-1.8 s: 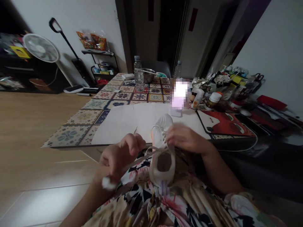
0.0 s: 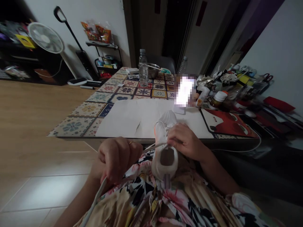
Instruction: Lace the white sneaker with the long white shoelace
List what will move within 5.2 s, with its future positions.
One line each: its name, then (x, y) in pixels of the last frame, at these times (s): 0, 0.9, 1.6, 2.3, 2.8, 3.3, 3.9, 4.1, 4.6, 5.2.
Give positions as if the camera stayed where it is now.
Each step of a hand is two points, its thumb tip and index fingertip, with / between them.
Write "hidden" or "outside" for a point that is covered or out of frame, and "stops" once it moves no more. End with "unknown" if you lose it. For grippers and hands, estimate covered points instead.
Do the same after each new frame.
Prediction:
long white shoelace: (151, 147) (162, 152) (165, 147) (165, 149) (170, 139) (166, 141) (169, 135) stops
left hand: (96, 184)/(108, 180) (161, 156)/(164, 141) (164, 160)/(166, 159) (163, 151)/(162, 151) (130, 120)/(125, 115) (155, 143)/(153, 148) (162, 140)/(161, 143) (168, 143)/(166, 144) (171, 142)/(165, 141) (170, 140)/(167, 139)
right hand: (167, 143)/(169, 146) (167, 162)/(162, 159) (170, 155)/(167, 150) (170, 162)/(163, 160) (215, 138)/(210, 141) (176, 142)/(178, 145) (180, 140)/(178, 141) (170, 138)/(169, 138) (169, 139)/(170, 140) (170, 140)/(169, 141)

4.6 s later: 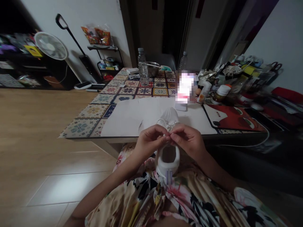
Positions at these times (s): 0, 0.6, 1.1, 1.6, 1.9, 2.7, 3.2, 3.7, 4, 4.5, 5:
long white shoelace: (169, 132) (169, 133) (168, 136) (169, 134) (167, 140) (173, 148) (171, 149) (157, 145) (165, 142) (165, 142) (171, 149)
left hand: (172, 139)/(167, 138) (171, 137)/(169, 136) (171, 135)/(169, 135) (169, 132)/(165, 124) (167, 143)/(166, 138) (169, 147)/(168, 148) (164, 153)/(164, 159) (96, 188)/(107, 177) (105, 183)/(111, 186) (112, 196)/(113, 196) (163, 164)/(165, 157)
right hand: (170, 136)/(171, 137) (171, 137)/(171, 138) (171, 138)/(167, 140) (170, 151)/(171, 152) (172, 144)/(174, 148) (177, 146)/(175, 149) (182, 155)/(179, 140) (172, 150)/(170, 152) (208, 141)/(205, 148) (205, 120)/(199, 127) (179, 145)/(176, 147)

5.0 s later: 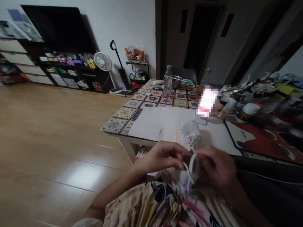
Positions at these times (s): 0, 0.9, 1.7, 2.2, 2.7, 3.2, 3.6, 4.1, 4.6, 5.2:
long white shoelace: (192, 158) (196, 161) (189, 157) (191, 147) (189, 148) (190, 148) (186, 148) stops
left hand: (185, 169)/(186, 164) (191, 169)/(190, 171) (189, 159)/(185, 160) (164, 126)/(161, 129) (177, 145)/(177, 149) (178, 148)/(175, 150) (180, 151)/(178, 153) (186, 156)/(185, 147) (189, 156)/(183, 155) (185, 153)/(186, 151)
right hand: (201, 155)/(197, 156) (201, 158)/(200, 165) (192, 163)/(187, 163) (241, 142)/(237, 147) (199, 149)/(202, 155) (211, 159)/(209, 160) (197, 155)/(196, 157) (188, 151)/(188, 152) (189, 149)/(189, 153) (187, 153)/(185, 154)

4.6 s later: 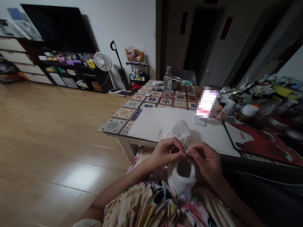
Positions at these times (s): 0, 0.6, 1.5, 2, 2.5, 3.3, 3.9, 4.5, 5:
long white shoelace: (186, 150) (187, 150) (184, 149) (183, 151) (187, 159) (184, 151) (186, 151) (186, 163) (189, 159)
left hand: (188, 157)/(182, 156) (185, 154)/(185, 152) (184, 142)/(179, 137) (184, 150)/(180, 143) (184, 160)/(185, 157) (186, 162)/(184, 160) (165, 145)/(167, 149) (188, 171)/(190, 159) (189, 164)/(184, 159)
right hand: (188, 150)/(188, 154) (186, 154)/(185, 155) (186, 167)/(185, 171) (188, 157)/(189, 156) (225, 208)/(212, 205) (190, 154)/(188, 156) (217, 156)/(216, 165) (193, 167)/(188, 166) (191, 167)/(187, 165)

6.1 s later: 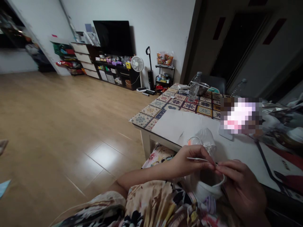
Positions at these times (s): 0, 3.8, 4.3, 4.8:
long white shoelace: (215, 166) (213, 161) (209, 161) (208, 167)
left hand: (218, 170)/(210, 166) (212, 163)/(210, 161) (208, 156)/(205, 156) (205, 167)/(207, 166)

